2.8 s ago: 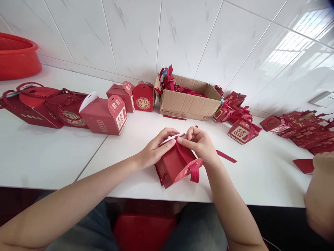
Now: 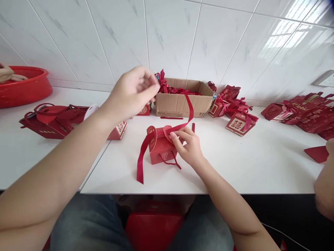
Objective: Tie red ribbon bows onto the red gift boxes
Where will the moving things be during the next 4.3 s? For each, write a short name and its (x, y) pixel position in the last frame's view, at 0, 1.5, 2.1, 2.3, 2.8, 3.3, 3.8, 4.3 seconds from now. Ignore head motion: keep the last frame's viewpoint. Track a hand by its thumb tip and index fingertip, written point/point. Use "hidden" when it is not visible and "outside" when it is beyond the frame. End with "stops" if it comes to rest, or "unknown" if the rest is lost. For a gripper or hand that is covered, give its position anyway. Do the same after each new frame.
small red gift box with cord handle: (162, 146) (160, 148) (155, 151) (155, 152) (155, 152) (146, 147) (143, 147) (141, 146)
red satin ribbon: (170, 130) (157, 129) (160, 94) (158, 91) (160, 86) (159, 82) (157, 91) (151, 87)
left hand: (158, 87)/(156, 87) (130, 105)/(132, 107) (158, 87)/(158, 85) (160, 85)/(159, 86) (148, 70)/(147, 70) (146, 58)/(142, 60) (142, 66)/(139, 68) (139, 58)/(136, 61)
right hand: (171, 134)/(168, 139) (200, 105)/(196, 106) (159, 99)/(159, 104) (153, 96)/(159, 102) (174, 65)/(176, 69) (174, 60)/(179, 60) (172, 70)/(175, 74) (162, 62)/(170, 70)

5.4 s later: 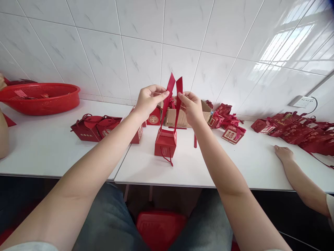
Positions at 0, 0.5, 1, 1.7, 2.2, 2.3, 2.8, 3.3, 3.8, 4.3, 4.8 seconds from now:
small red gift box with cord handle: (166, 143) (166, 144) (166, 144) (167, 143) (167, 143) (168, 142) (171, 144) stops
red satin ribbon: (173, 103) (173, 98) (175, 102) (174, 105) (174, 107) (172, 127) (171, 134) (173, 135) stops
left hand: (169, 93)/(166, 93) (174, 95)/(170, 89) (174, 102)/(172, 101) (177, 90)/(177, 99) (162, 101)/(161, 103) (143, 113)/(139, 115) (133, 124)/(132, 119) (174, 139)/(173, 134) (171, 139)/(171, 137) (171, 138)/(171, 138) (169, 137)/(168, 137)
right hand: (178, 92)/(181, 97) (173, 91)/(174, 100) (174, 93)/(173, 96) (181, 101)/(173, 102) (191, 107)/(191, 109) (204, 126)/(207, 128) (210, 139)/(211, 139) (174, 137)/(171, 135) (177, 138)/(172, 136) (177, 139)/(174, 138) (178, 137)/(180, 139)

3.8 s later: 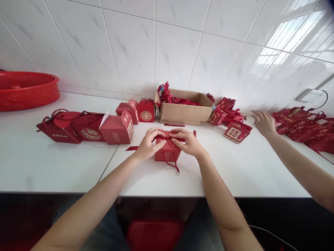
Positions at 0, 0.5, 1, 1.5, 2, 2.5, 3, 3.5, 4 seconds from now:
red satin ribbon: (168, 137) (168, 139) (168, 137) (169, 139) (172, 142) (174, 140) (179, 138) (175, 137) (174, 136)
left hand: (165, 141)/(165, 138) (165, 140)/(165, 140) (163, 138)/(162, 138) (163, 138)/(161, 141) (163, 139)/(162, 142) (164, 140)/(162, 142) (180, 131)/(178, 132) (177, 128)/(176, 131) (174, 126)/(173, 130)
right hand: (173, 140)/(167, 137) (173, 141)/(169, 139) (174, 138)/(176, 141) (176, 138)/(181, 141) (182, 141)/(192, 149) (183, 137)/(180, 138) (179, 137)/(181, 134) (172, 137)/(173, 137) (175, 132)/(173, 132)

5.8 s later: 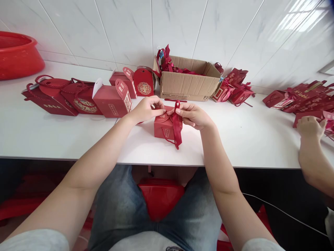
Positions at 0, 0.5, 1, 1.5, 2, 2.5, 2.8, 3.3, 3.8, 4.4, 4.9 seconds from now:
red satin ribbon: (176, 119) (175, 120) (176, 117) (179, 116) (175, 109) (173, 109) (172, 110) (170, 108) (170, 110) (170, 110) (167, 111)
left hand: (166, 112)/(163, 111) (165, 112)/(164, 111) (164, 110)/(164, 111) (172, 103)/(172, 103) (174, 94)/(171, 83) (170, 104)/(170, 105) (168, 105)/(169, 105) (170, 107)/(167, 105) (167, 105)/(166, 100) (168, 108)/(167, 109) (163, 106)/(166, 106)
right hand: (176, 110)/(175, 114) (177, 109)/(177, 113) (177, 106)/(177, 111) (175, 110)/(173, 113) (171, 103)/(171, 112) (170, 103)/(178, 98) (170, 104)/(173, 104) (170, 106)/(170, 109) (170, 103)/(168, 114) (170, 103)/(168, 112) (174, 109)/(172, 106)

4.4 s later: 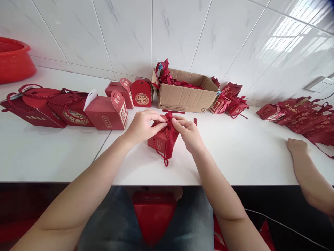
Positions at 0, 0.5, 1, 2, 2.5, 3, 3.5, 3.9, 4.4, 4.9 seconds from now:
small red gift box with cord handle: (162, 139) (165, 139) (168, 142) (172, 144) stops
red satin ribbon: (170, 125) (166, 126) (167, 129) (168, 133) (167, 131) (166, 130) (165, 134) (172, 135) (171, 130) (178, 134)
left hand: (168, 123)/(167, 124) (162, 121)/(166, 122) (167, 126)/(169, 126) (162, 129)/(165, 129) (165, 126)/(169, 126) (168, 125)/(170, 119) (167, 124)/(170, 120) (167, 123)/(169, 119) (166, 125)/(174, 128) (178, 132)/(178, 131)
right hand: (170, 118)/(167, 128) (174, 125)/(172, 121) (178, 125)/(175, 119) (190, 129)/(175, 137) (186, 134)/(168, 128) (181, 138)/(165, 131) (179, 140)/(170, 140) (183, 139)/(176, 144) (184, 131)/(173, 134) (182, 132)/(186, 123)

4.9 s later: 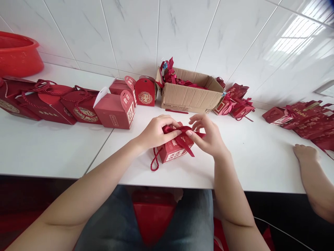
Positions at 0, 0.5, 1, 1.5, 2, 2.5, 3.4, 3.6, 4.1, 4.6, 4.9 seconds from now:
red satin ribbon: (182, 135) (181, 134) (182, 135) (181, 135) (181, 134) (179, 134) (180, 135) (180, 134) (179, 129) (171, 134) (171, 132)
left hand: (182, 132)/(181, 131) (180, 131)/(177, 133) (182, 131)/(177, 132) (181, 131)/(177, 132) (182, 131)/(177, 132) (182, 130)/(178, 132) (184, 133)/(178, 133) (183, 132)/(178, 132) (185, 133)/(181, 126) (175, 126)/(169, 129) (173, 125)/(170, 128)
right hand: (186, 132)/(190, 123) (187, 148)/(191, 152) (190, 156)/(204, 149) (186, 154)/(194, 152) (188, 156)/(191, 160) (184, 166)/(189, 169) (194, 140)/(195, 142) (189, 150)/(190, 151) (182, 132)/(179, 122) (185, 128)/(183, 126) (186, 131)/(177, 130)

